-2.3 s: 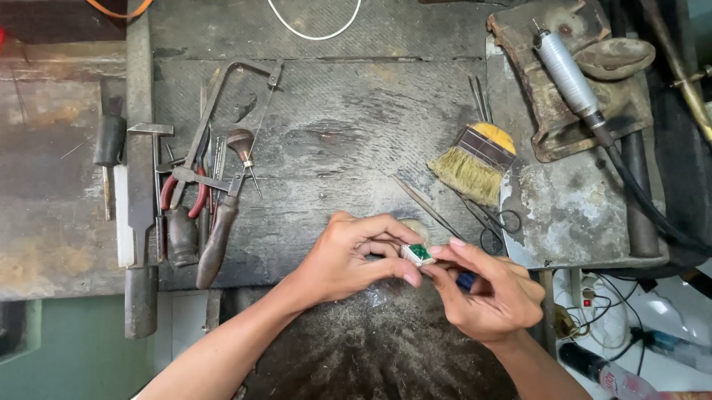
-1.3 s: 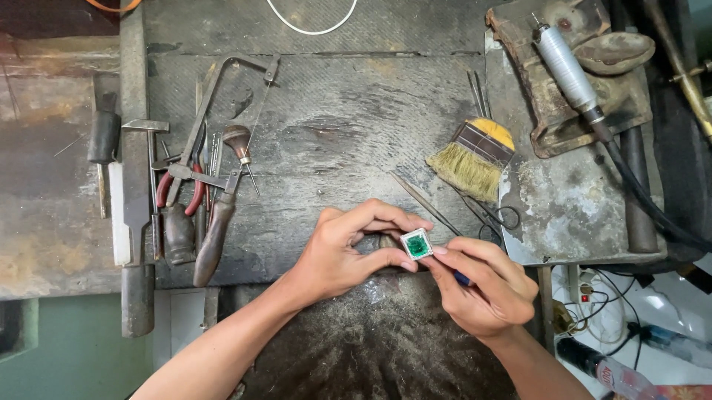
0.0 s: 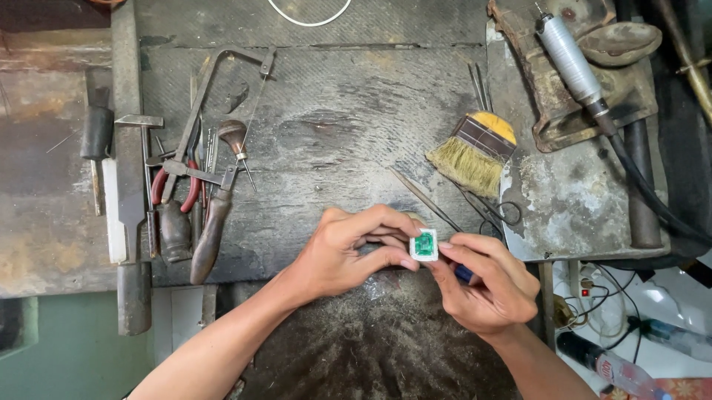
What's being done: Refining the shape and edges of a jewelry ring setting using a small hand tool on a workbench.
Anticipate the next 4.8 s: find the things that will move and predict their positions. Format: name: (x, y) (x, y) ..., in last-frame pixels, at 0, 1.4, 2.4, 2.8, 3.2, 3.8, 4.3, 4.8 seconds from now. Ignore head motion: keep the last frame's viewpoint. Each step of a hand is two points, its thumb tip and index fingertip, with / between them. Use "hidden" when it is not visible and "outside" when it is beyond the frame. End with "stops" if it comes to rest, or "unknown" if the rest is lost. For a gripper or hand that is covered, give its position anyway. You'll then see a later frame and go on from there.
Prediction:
silver ring with green stone: (424, 244) (422, 243) (411, 244) (407, 246) (356, 204) (349, 217) stops
left hand: (415, 265)/(419, 233) (413, 258)/(417, 223) (416, 273)/(415, 220) (415, 264)/(409, 221) (374, 219)/(363, 194) outside (400, 341)/(406, 338) (280, 319)/(385, 255)
right hand: (433, 258)/(446, 246) (427, 256)/(443, 238) (429, 259)/(433, 241) (423, 259)/(434, 253) (432, 258)/(445, 252) (437, 319)/(366, 305) outside/(388, 363) (385, 394)/(344, 337)

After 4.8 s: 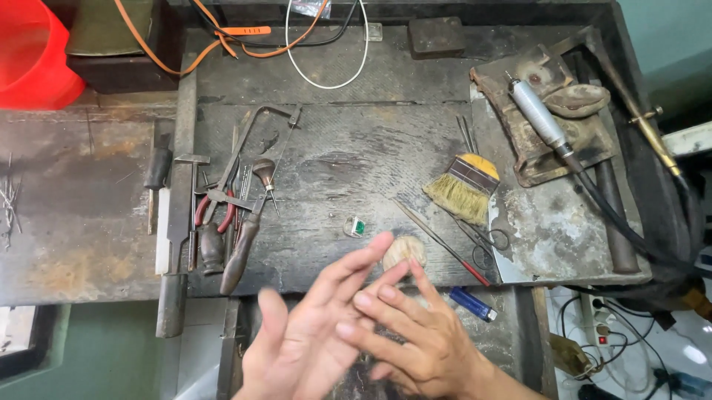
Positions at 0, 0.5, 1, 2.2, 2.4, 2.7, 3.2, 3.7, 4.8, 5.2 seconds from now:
silver ring with green stone: (355, 227) (376, 225) (410, 246) (410, 256) (409, 257) stops
left hand: (298, 295)/(380, 256) (383, 241)/(375, 217) (407, 262)/(410, 257) (412, 277)/(394, 262) (412, 281)/(401, 242) (413, 280)/(408, 251) (408, 279)/(410, 253) (409, 279)/(411, 249) (402, 263)/(410, 254) (403, 265)/(409, 252)
right hand: (381, 380)/(347, 332) (410, 306)/(419, 278) (423, 269)/(434, 255) (417, 274)/(428, 258) stops

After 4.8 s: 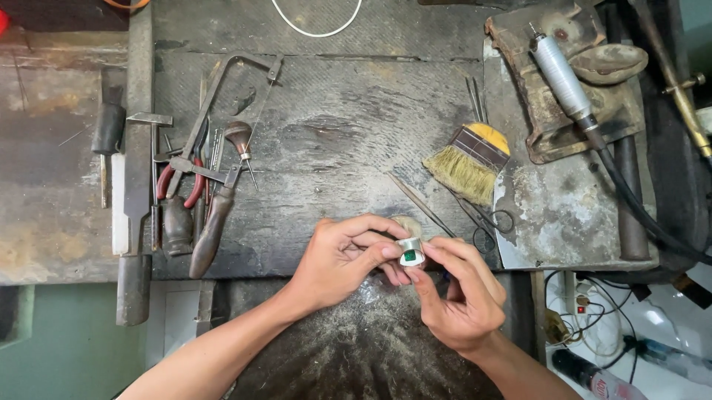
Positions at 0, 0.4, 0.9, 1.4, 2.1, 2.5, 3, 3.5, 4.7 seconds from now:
left hand: (401, 250)/(409, 239) (401, 253)/(408, 237) (400, 250)/(407, 237) (402, 251)/(409, 237) (407, 267)/(404, 230) (408, 268)/(403, 221) (411, 268)/(403, 216) (407, 260)/(398, 207) (406, 256)/(385, 203)

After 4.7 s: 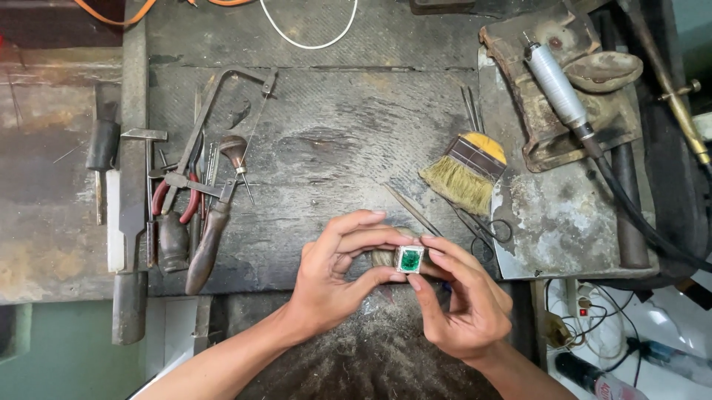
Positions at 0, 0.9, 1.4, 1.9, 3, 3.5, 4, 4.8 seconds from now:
left hand: (401, 271)/(379, 218) (402, 271)/(381, 216) (402, 272)/(380, 216) (402, 272)/(379, 216) (397, 265)/(399, 252) (401, 280)/(404, 242) (408, 295)/(404, 237) (408, 291)/(405, 233)

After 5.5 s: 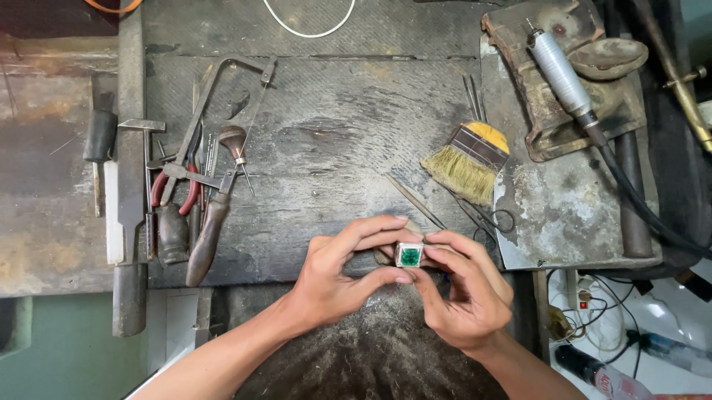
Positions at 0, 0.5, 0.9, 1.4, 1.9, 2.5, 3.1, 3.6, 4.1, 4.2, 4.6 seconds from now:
left hand: (411, 278)/(401, 219) (410, 279)/(400, 221) (406, 275)/(397, 219) (402, 269)/(395, 214) (407, 276)/(393, 215) (408, 292)/(400, 239) (412, 283)/(404, 240) stops
right hand: (413, 268)/(433, 247) (412, 269)/(429, 248) (412, 271)/(429, 249) (414, 263)/(427, 248) (414, 266)/(422, 253) stops

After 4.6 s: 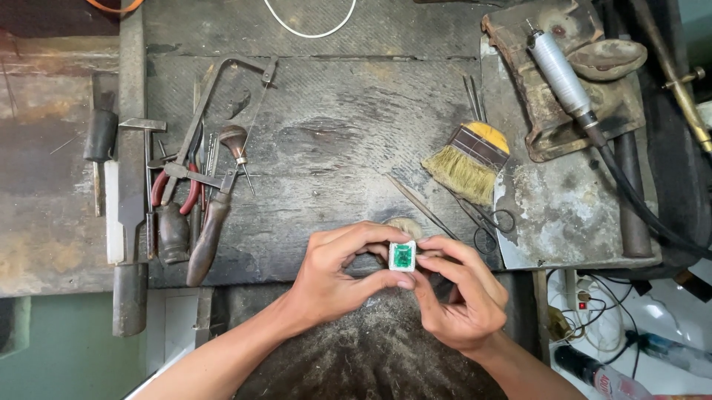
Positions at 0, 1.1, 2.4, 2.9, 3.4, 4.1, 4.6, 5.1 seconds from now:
silver ring with green stone: (402, 256) (391, 248) (391, 242) (390, 245) (393, 245) (395, 247) stops
slim metal hand file: hidden hidden hidden hidden (195, 223) (187, 241) (183, 282) outside
left hand: (414, 283)/(408, 241) (404, 262)/(404, 240) (398, 264)/(390, 263) (399, 268)/(390, 263) (401, 268)/(391, 265) (403, 269)/(394, 267) (405, 270)/(394, 268) (397, 268)/(404, 258)
right hand: (408, 273)/(421, 256) (439, 229)/(452, 227) (146, 310)/(157, 315) (170, 295)/(181, 288) (182, 307)/(176, 286) (182, 311)/(174, 275) (164, 352)/(181, 358) (398, 366)/(365, 362)

